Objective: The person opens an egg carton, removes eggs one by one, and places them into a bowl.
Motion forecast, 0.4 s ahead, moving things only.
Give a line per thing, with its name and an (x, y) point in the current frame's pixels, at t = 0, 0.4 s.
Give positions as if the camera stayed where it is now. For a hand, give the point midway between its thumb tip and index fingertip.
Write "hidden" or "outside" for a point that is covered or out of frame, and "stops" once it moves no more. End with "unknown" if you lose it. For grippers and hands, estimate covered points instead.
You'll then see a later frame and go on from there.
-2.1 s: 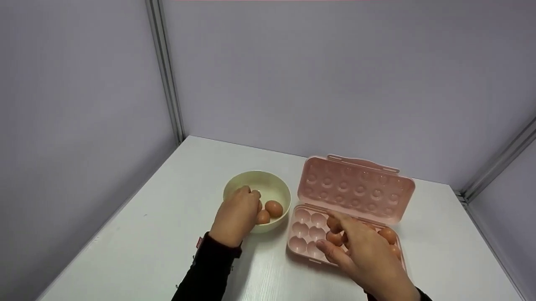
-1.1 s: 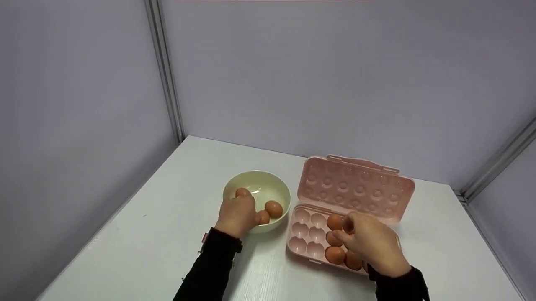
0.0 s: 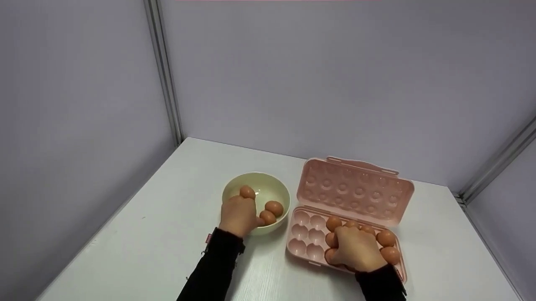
brown egg: (332, 256) (337, 241)
left hand: (254, 218) (297, 215)
right hand: (335, 255) (338, 240)

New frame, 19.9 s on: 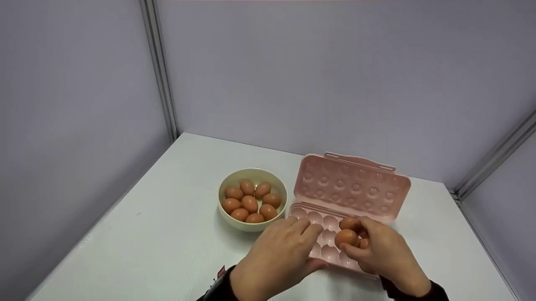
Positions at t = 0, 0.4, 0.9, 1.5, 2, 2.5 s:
brown egg: (347, 239) (341, 235) (336, 239) (333, 240) (331, 239) hidden
left hand: (320, 249) (335, 242) (331, 238) stops
right hand: (343, 238) (334, 236) (327, 241) (325, 241) (322, 240) unknown

